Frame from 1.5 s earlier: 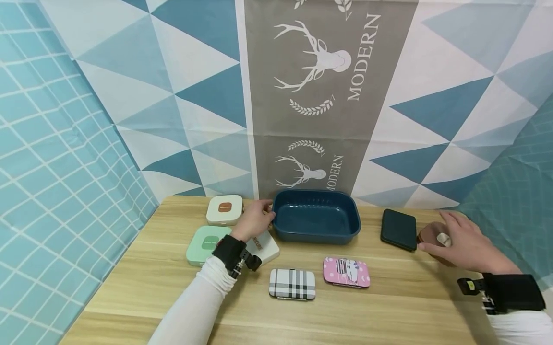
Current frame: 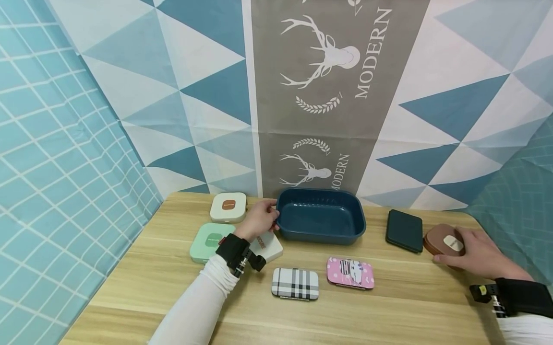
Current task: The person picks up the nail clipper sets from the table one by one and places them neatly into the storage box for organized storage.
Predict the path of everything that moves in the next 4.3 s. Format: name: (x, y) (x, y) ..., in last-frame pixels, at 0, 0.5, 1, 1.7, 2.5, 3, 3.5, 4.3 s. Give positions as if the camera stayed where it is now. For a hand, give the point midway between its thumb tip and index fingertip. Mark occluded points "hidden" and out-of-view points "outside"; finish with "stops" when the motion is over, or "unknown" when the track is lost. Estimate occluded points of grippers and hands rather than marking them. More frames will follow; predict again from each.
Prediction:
brown square nail clipper case: (448, 243) (448, 243) (449, 244) (450, 243) (451, 238) (449, 234) (447, 232) (440, 225)
right hand: (444, 243) (445, 245) (446, 245) (448, 242) (451, 237) (449, 236) (445, 233) (436, 225)

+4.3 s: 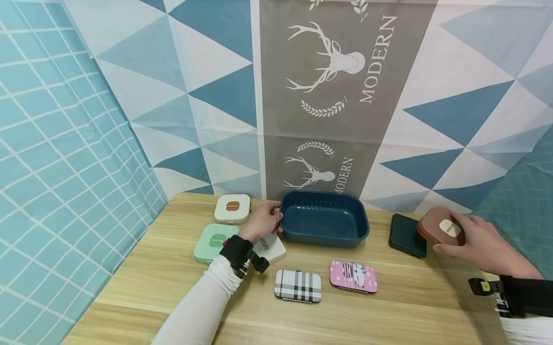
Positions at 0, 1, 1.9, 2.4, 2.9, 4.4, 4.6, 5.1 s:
brown square nail clipper case: (443, 229) (430, 221) (418, 213) (409, 209) (398, 206) (359, 207) (353, 208) (345, 209)
right hand: (440, 230) (425, 224) (413, 216) (402, 211) (392, 209) (353, 209) (348, 210) (340, 211)

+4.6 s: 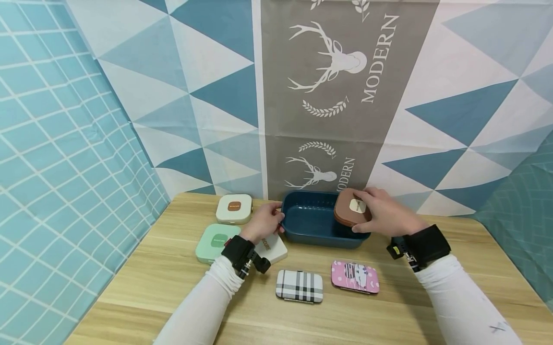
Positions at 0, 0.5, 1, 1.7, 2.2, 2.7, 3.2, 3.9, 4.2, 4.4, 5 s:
brown square nail clipper case: (355, 208) (347, 209) (342, 210) (340, 215) (339, 218) stops
right hand: (350, 211) (342, 211) (337, 212) (334, 218) (334, 222) stops

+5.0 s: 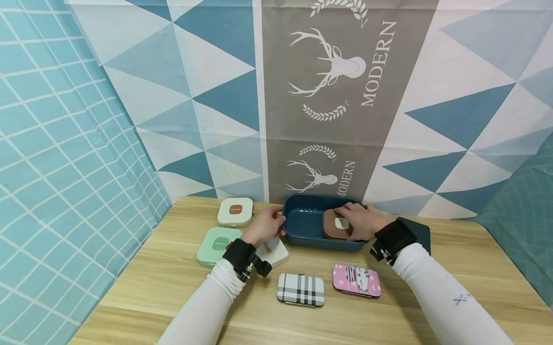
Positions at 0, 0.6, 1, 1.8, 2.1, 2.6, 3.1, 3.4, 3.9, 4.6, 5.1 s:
right hand: (335, 226) (336, 228) (337, 228) (338, 220) (341, 218) (352, 214) (367, 213) (374, 213) (387, 217) (398, 226) (401, 231)

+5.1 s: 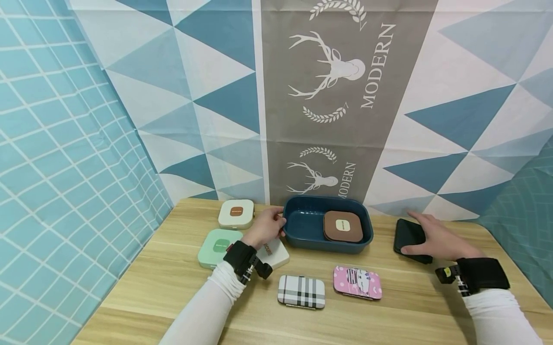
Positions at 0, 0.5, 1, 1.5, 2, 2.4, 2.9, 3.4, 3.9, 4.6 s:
dark green nail clipper case: (413, 241) (413, 241) (414, 240) (413, 240) (413, 240) (412, 240) (412, 239) (413, 234) (411, 229) (401, 220)
right hand: (402, 233) (404, 237) (407, 240) (408, 242) (408, 242) (407, 242) (407, 240) (408, 236) (407, 231) (395, 222)

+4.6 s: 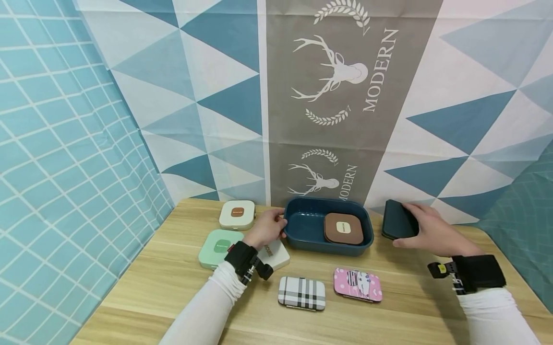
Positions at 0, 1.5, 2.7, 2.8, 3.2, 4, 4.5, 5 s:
dark green nail clipper case: (402, 222) (354, 214) (322, 218) (319, 218) (313, 219) (306, 221) (303, 223) (301, 225)
right hand: (395, 225) (347, 215) (314, 218) (312, 218) (306, 219) (299, 221) (297, 223) (296, 225)

